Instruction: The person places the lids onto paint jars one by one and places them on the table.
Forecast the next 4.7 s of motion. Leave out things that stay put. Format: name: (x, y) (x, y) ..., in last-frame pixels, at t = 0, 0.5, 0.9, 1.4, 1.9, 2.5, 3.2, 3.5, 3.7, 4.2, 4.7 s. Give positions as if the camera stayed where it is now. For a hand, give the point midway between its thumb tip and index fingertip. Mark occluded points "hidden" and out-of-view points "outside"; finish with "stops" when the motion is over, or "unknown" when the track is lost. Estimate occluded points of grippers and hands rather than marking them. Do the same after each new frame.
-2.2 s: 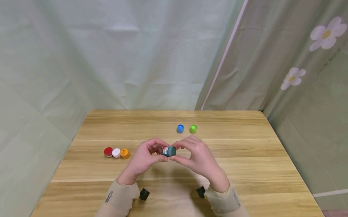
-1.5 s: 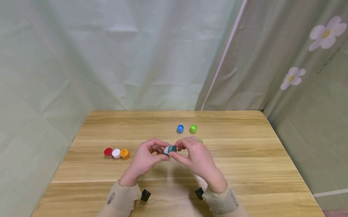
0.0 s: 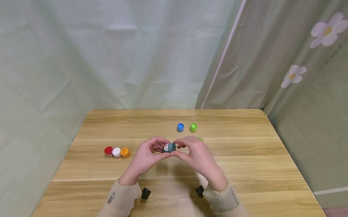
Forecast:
dark teal paint jar: (166, 148) (165, 147) (153, 144) (138, 150) (136, 153) (134, 156) stops
dark teal lid: (172, 147) (170, 146) (155, 141) (138, 147) (136, 150) (133, 153) stops
left hand: (164, 149) (162, 149) (151, 142) (134, 148) (132, 151) (130, 155) (130, 153) (138, 143) (151, 138) (167, 128) (175, 128)
right hand: (166, 149) (167, 146) (172, 143) (173, 143) (172, 143) (172, 144) (172, 144) (177, 144) (183, 142) (187, 141) (189, 140)

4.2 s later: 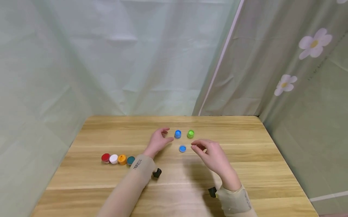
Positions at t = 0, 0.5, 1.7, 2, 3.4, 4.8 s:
blue paint jar: (178, 134) (178, 133) (167, 133) (165, 137) (165, 143) (165, 144)
blue lid: (182, 149) (182, 149) (182, 149) (182, 149) (182, 148) (172, 139)
left hand: (165, 134) (173, 134) (162, 132) (159, 136) (156, 142) (158, 141)
right hand: (185, 146) (187, 145) (187, 145) (187, 146) (175, 149) (165, 137)

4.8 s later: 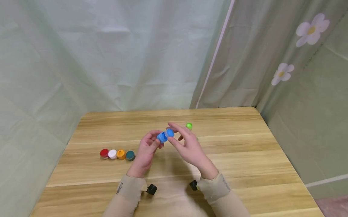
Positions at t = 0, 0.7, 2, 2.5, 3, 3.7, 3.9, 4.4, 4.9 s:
blue lid: (169, 133) (170, 135) (169, 137) (169, 137) (171, 140) (167, 139) (167, 139) (169, 140) (171, 139)
left hand: (155, 135) (156, 136) (156, 136) (158, 137) (161, 140) (155, 136) (155, 136) (157, 137) (161, 140)
right hand: (162, 131) (163, 134) (162, 137) (162, 138) (167, 143) (162, 140) stops

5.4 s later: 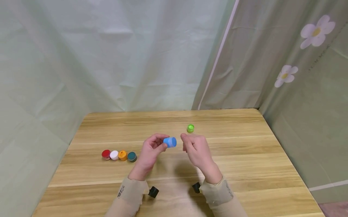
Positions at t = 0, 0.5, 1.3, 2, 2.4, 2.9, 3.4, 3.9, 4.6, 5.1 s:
blue paint jar: (167, 142) (165, 142) (166, 143) (167, 145) (167, 145) (163, 144) (145, 148) (142, 154) (142, 158) (141, 158)
blue lid: (173, 142) (171, 142) (172, 143) (174, 144) (172, 142) (165, 141) (145, 145) (142, 151) (141, 155) (141, 155)
left hand: (163, 141) (160, 139) (162, 142) (164, 146) (163, 146) (160, 144) (143, 148) (138, 154) (138, 155) (152, 140)
right hand: (176, 143) (165, 144) (166, 145) (167, 147) (163, 143) (173, 136) (179, 138) (183, 141) (183, 143) (191, 143)

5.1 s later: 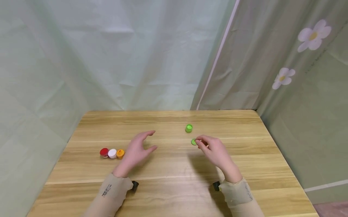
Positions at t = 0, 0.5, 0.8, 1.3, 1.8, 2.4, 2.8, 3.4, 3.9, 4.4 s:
lime green paint jar: (189, 128) (189, 128) (189, 128) (188, 128) (179, 131) (168, 136) (164, 135) (164, 135) (163, 134) (166, 136)
lime green lid: (194, 142) (194, 142) (194, 142) (194, 142) (194, 142) (194, 142) (192, 143) (193, 144) (190, 139) (185, 131)
left hand: (150, 139) (178, 129) (183, 128) (183, 128) (175, 131) (165, 135) (159, 132) stops
right hand: (189, 142) (194, 147) (193, 146) (191, 146) (192, 142) (183, 143) (182, 142) (184, 144) (183, 136) (179, 134)

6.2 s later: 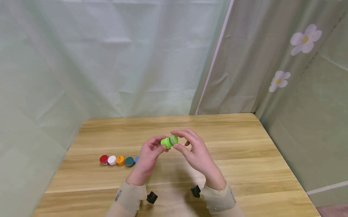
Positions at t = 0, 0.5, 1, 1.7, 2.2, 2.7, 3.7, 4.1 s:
right hand: (167, 140) (167, 142) (166, 143) (166, 144) (173, 147) (172, 137) (164, 144) (165, 144)

